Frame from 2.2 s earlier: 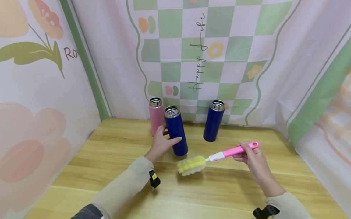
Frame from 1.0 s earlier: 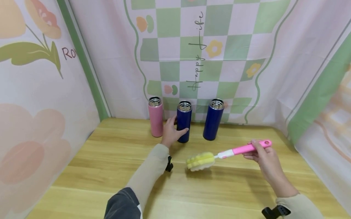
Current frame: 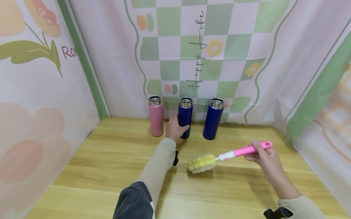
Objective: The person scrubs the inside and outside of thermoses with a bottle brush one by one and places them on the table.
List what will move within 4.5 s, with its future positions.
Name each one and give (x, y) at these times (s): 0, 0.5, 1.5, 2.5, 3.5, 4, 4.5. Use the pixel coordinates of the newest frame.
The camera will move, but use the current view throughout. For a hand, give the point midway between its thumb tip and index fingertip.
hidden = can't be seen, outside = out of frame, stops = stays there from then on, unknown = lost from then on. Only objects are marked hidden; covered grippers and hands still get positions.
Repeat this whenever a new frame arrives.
dark blue thermos: (213, 119) (213, 119) (213, 119) (214, 120) (216, 126) (209, 131) (190, 136)
bottle brush with pink handle and yellow sponge head: (229, 155) (230, 155) (236, 158) (240, 161) (243, 157) (244, 153) (245, 151)
left hand: (191, 119) (190, 118) (211, 124) (218, 119) (221, 126) (215, 131) (197, 134)
right hand: (257, 145) (259, 144) (265, 146) (267, 147) (271, 145) (273, 141) (274, 138)

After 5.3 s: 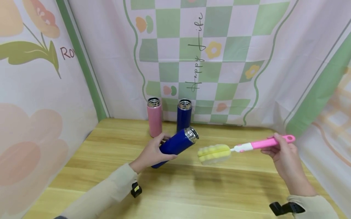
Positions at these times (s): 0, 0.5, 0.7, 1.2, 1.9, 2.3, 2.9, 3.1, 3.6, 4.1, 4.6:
dark blue thermos: (175, 146) (175, 147) (175, 148) (176, 148) (179, 148) (179, 148) (180, 147) (182, 148) (182, 147) (188, 149) (189, 149)
bottle brush with pink handle and yellow sponge head: (246, 147) (251, 140) (250, 138) (244, 139) (236, 140) (233, 140) (224, 141) (221, 141) (217, 142) (212, 145) (214, 145)
left hand: (182, 147) (179, 150) (179, 150) (179, 149) (183, 150) (184, 150) (184, 149) (185, 149) (186, 150) (192, 151) (193, 151)
right hand: (278, 136) (285, 133) (284, 132) (277, 131) (270, 133) (266, 132) (256, 132) (253, 133) (248, 133) (231, 139) (231, 139)

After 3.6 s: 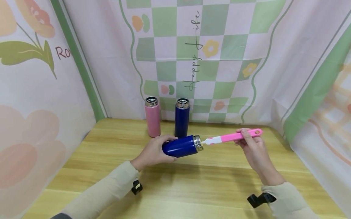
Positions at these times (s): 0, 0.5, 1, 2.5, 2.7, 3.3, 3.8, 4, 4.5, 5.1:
dark blue thermos: (180, 147) (186, 148) (188, 148) (180, 150) (180, 149) (177, 149) (178, 148) (178, 148) (179, 148) (183, 148)
bottle brush with pink handle and yellow sponge head: (215, 141) (210, 144) (212, 144) (219, 139) (222, 139) (225, 139) (223, 139) (221, 139) (218, 140) (208, 142)
left hand: (184, 149) (191, 150) (192, 150) (183, 152) (183, 152) (181, 151) (182, 150) (182, 150) (183, 150) (186, 151)
right hand: (246, 132) (229, 138) (229, 137) (252, 128) (254, 127) (258, 128) (255, 128) (253, 129) (250, 130) (239, 131)

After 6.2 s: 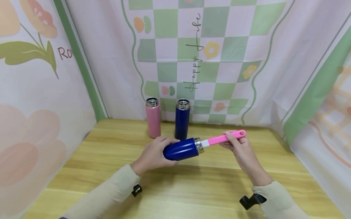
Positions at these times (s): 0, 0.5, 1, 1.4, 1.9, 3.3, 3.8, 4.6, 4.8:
bottle brush with pink handle and yellow sponge head: (205, 144) (212, 142) (222, 140) (230, 140) (234, 140) (237, 134) (239, 139) (243, 143) (242, 143)
right hand: (232, 134) (242, 130) (254, 129) (261, 128) (265, 128) (268, 127) (270, 129) stops

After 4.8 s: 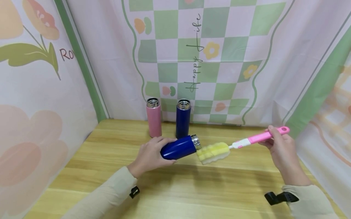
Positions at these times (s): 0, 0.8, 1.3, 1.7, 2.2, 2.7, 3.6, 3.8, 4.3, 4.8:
dark blue thermos: (179, 148) (182, 152) (185, 151) (182, 150) (181, 147) (185, 146) (189, 143) (189, 142) (185, 139) (183, 136)
bottle brush with pink handle and yellow sponge head: (243, 143) (242, 133) (243, 129) (244, 129) (243, 130) (244, 127) (247, 125) (245, 126) (240, 138) (240, 149)
left hand: (184, 151) (186, 154) (189, 153) (190, 148) (188, 140) (189, 136) (191, 132) (190, 131) (184, 129) (181, 127)
right hand: (273, 129) (274, 125) (277, 123) (278, 124) (280, 124) (280, 124) (286, 122) (283, 122) (273, 129) (267, 133)

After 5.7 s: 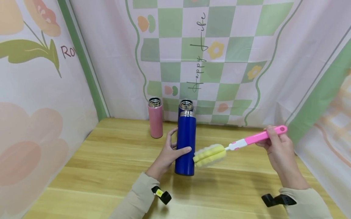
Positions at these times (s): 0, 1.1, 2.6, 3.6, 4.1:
bottle brush with pink handle and yellow sponge head: (240, 144) (251, 128) (243, 139) (243, 150) (240, 142)
left hand: (191, 137) (192, 137) (188, 133) (182, 130) (188, 133)
right hand: (272, 129) (290, 122) (279, 130) (275, 136) (275, 130)

